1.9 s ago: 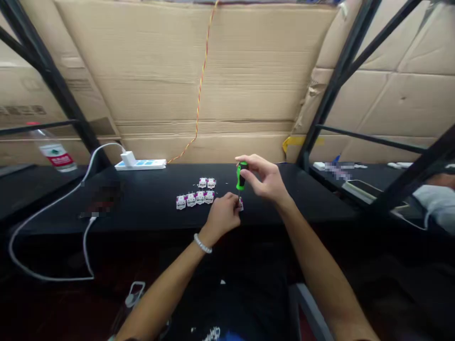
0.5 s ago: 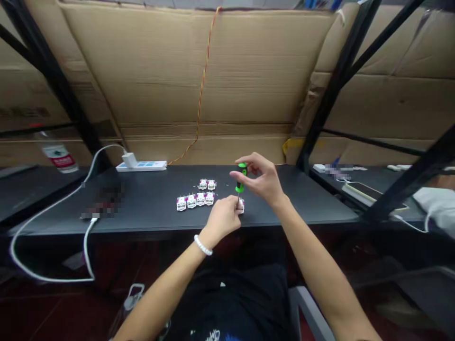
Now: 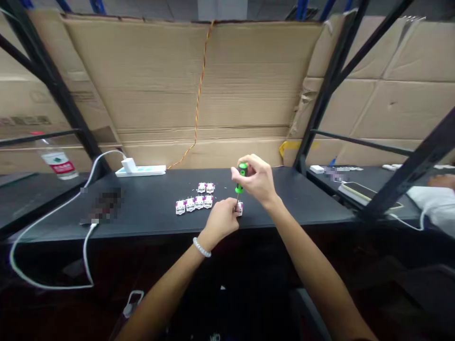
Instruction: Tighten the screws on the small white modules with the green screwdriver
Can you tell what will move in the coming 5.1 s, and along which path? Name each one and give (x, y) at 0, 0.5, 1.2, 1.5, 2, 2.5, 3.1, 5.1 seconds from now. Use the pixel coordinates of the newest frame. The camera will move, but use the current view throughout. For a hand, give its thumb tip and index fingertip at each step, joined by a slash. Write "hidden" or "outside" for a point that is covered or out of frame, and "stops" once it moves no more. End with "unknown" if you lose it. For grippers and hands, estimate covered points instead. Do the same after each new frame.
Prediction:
green and black screwdriver: (240, 185) (238, 185) (301, 189) (306, 191) (310, 192) (312, 194) (326, 194) (310, 194)
left hand: (233, 214)/(239, 214) (233, 213)/(238, 214) (219, 201)/(225, 198) (214, 194)/(216, 195) (214, 196)/(216, 197) (213, 193)/(218, 194) (211, 214)/(218, 216) (199, 327)/(204, 335)
right hand: (232, 170)/(238, 171) (232, 168)/(238, 171) (313, 164)/(315, 167) (318, 167)/(320, 169) (320, 168)/(323, 170) (323, 168)/(326, 169) (339, 169)/(340, 170) (311, 172)/(315, 168)

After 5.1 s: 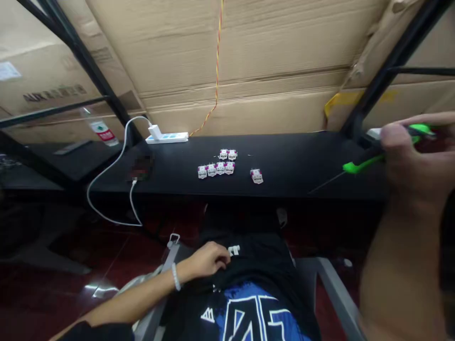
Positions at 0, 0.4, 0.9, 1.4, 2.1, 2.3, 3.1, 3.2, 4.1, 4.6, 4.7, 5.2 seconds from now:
green and black screwdriver: (366, 161) (363, 163) (358, 163) (352, 165) (301, 145) (293, 147) (289, 148) (288, 149) (280, 148) (266, 144) stops
left hand: (221, 265)/(225, 271) (237, 228)/(239, 235) (262, 173)/(263, 175) (261, 178)/(262, 178) (262, 182)/(263, 179) (262, 182)/(263, 177) (261, 182)/(262, 177) (261, 182)/(262, 177) (259, 181)/(262, 177) (256, 179)/(261, 176) (255, 178)/(261, 175) (256, 180)/(259, 181)
right hand: (378, 129)/(387, 123) (385, 126)/(389, 128) (372, 129)/(377, 130) (367, 130)/(373, 130) (322, 124)/(317, 119) (309, 127)/(305, 121) (300, 132)/(300, 123) (299, 131)/(299, 124) (284, 135)/(287, 120) (272, 127)/(264, 112) (266, 130)/(263, 114) (263, 127)/(267, 115)

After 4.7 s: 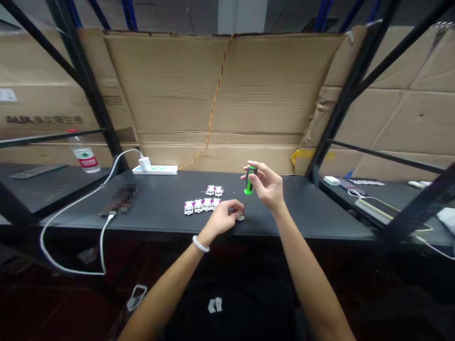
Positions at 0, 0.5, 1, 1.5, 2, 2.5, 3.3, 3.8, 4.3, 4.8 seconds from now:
right hand: (249, 177)/(246, 164) (246, 173)/(249, 164) (247, 176)/(247, 166) (252, 181)/(247, 167) (251, 181)/(245, 168) (243, 184)/(245, 173) (249, 179)/(248, 164) (254, 180)/(248, 160) (253, 181)/(249, 167) (249, 179)/(250, 171)

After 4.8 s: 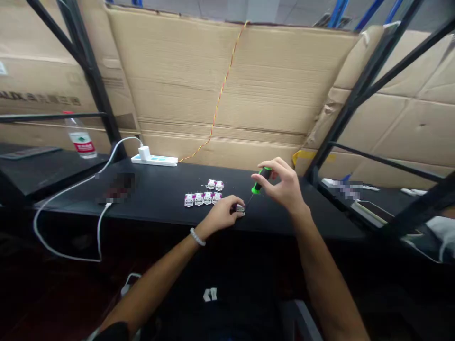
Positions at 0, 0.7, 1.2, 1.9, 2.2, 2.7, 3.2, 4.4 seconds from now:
green and black screwdriver: (257, 188) (258, 189) (256, 187) (258, 188) (263, 191) (256, 189) (256, 190) (297, 194)
small white and pink module: (240, 209) (240, 210) (240, 209) (240, 209) (240, 209) (240, 210) (241, 210) (210, 199)
left hand: (242, 214)/(245, 208) (242, 214)/(245, 208) (242, 214)/(245, 208) (241, 214)/(245, 208) (241, 214)/(245, 209) (242, 215)/(246, 210) (242, 216)/(246, 212) (218, 192)/(222, 187)
right hand: (254, 175)/(255, 167) (255, 176)/(255, 166) (261, 178)/(256, 155) (260, 179)/(258, 160) (255, 181)/(256, 173) (255, 183)/(255, 170) (250, 179)/(256, 178) (305, 179)/(312, 177)

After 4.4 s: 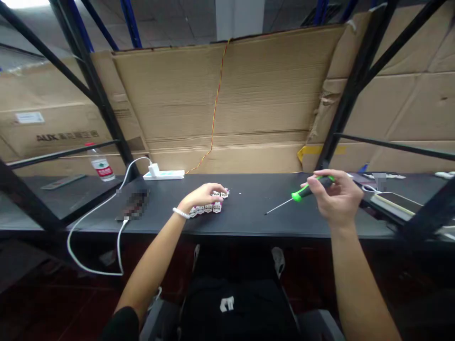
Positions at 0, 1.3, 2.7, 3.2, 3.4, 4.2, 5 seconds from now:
green and black screwdriver: (300, 194) (309, 194) (278, 207) (264, 226) (263, 226) (261, 229) (267, 229)
small white and pink module: (224, 194) (245, 216) (245, 216) hidden hidden hidden hidden
left hand: (223, 199)/(227, 194) (227, 192)/(234, 192) (248, 203)/(243, 204) (243, 211)/(240, 213) (238, 210)/(237, 212) (233, 210)/(237, 209) (238, 209)/(238, 213)
right hand: (305, 178)/(313, 175) (315, 178)/(322, 174) (261, 205)/(262, 207) (246, 217)/(239, 214) (245, 216)/(237, 214) (244, 214)/(232, 211) (245, 216)/(238, 214)

